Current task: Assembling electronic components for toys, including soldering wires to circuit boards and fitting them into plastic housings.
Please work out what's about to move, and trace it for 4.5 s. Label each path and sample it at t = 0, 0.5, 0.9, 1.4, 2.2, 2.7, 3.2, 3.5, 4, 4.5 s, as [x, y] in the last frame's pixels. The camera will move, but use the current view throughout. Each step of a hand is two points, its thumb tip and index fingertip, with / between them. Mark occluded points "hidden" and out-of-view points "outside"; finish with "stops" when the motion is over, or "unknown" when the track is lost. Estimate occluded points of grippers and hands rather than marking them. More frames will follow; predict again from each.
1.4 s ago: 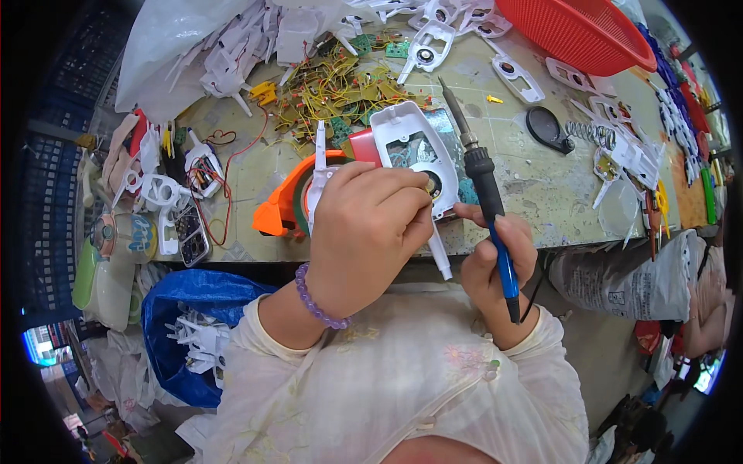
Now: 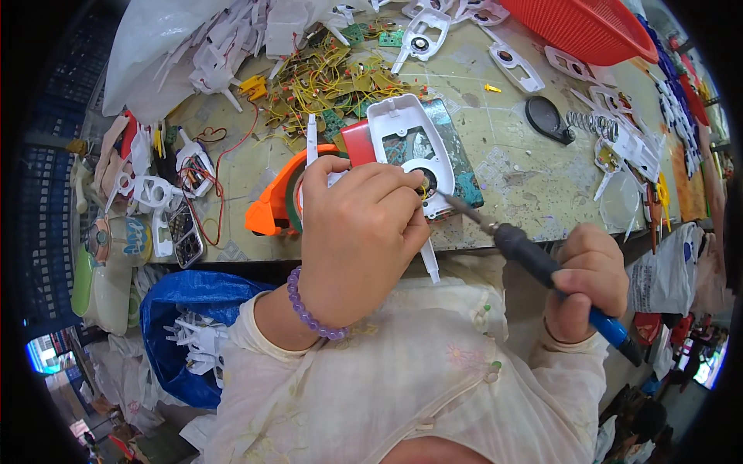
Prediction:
blue and black soldering iron: [536, 262] [679, 204] [627, 141] [621, 138] stops
white housing frame with speaker: [410, 151] [412, 150] [417, 152] [409, 153] [330, 207] [269, 252] [179, 356] hidden hidden hidden
white plastic back housing: [316, 181] [316, 181] [316, 181] [316, 181] [340, 225] [291, 254] [181, 361] hidden hidden hidden
left hand: [412, 209]/[409, 208] [409, 208]/[408, 205] [406, 206]/[403, 197] [368, 222]/[370, 166] [288, 166]/[293, 143] [259, 208]/[277, 183] [188, 349]/[186, 336] [197, 224]/[195, 216] [240, 102]/[239, 101] [315, 279]/[326, 275]
right hand: [558, 306]/[561, 283] [700, 217]/[690, 211] [627, 147]/[630, 148] [436, 255]/[411, 243] [309, 125]/[320, 114] [242, 158]/[239, 138] [361, 210]/[341, 177] [408, 197]/[392, 168] [472, 61]/[471, 55] [400, 73]/[388, 66]

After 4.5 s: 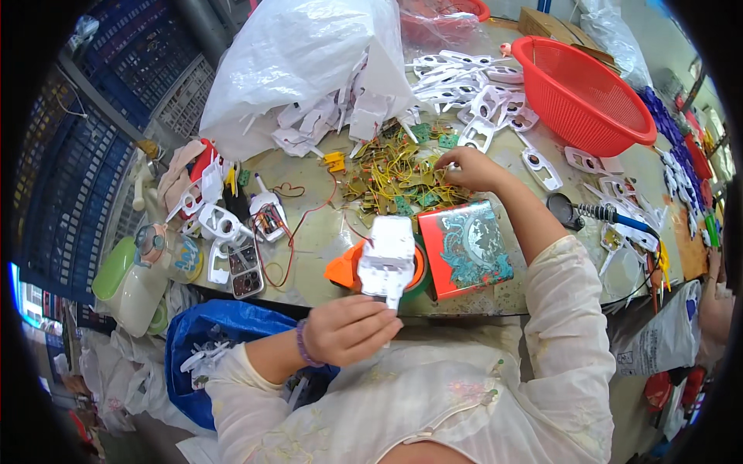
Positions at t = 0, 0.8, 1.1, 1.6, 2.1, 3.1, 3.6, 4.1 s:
white plastic back housing: [387, 258] [399, 256] [404, 281] stops
green circuit board with wires: [448, 169] [481, 154] [476, 221] [466, 225] [468, 244] [460, 249] stops
left hand: [379, 324]/[392, 320] [372, 200]/[370, 180] [431, 230]/[433, 201] [448, 231]/[448, 206] [418, 205]/[433, 191] [439, 272]/[439, 265] [441, 269]/[445, 261] [439, 270]/[439, 263]
right hand: [450, 171]/[441, 164] [480, 160]/[482, 153] [483, 236]/[480, 229] [478, 234]/[480, 200] [475, 246]/[476, 225] [467, 263]/[476, 247] [462, 252]/[471, 215] [576, 236]/[583, 230]

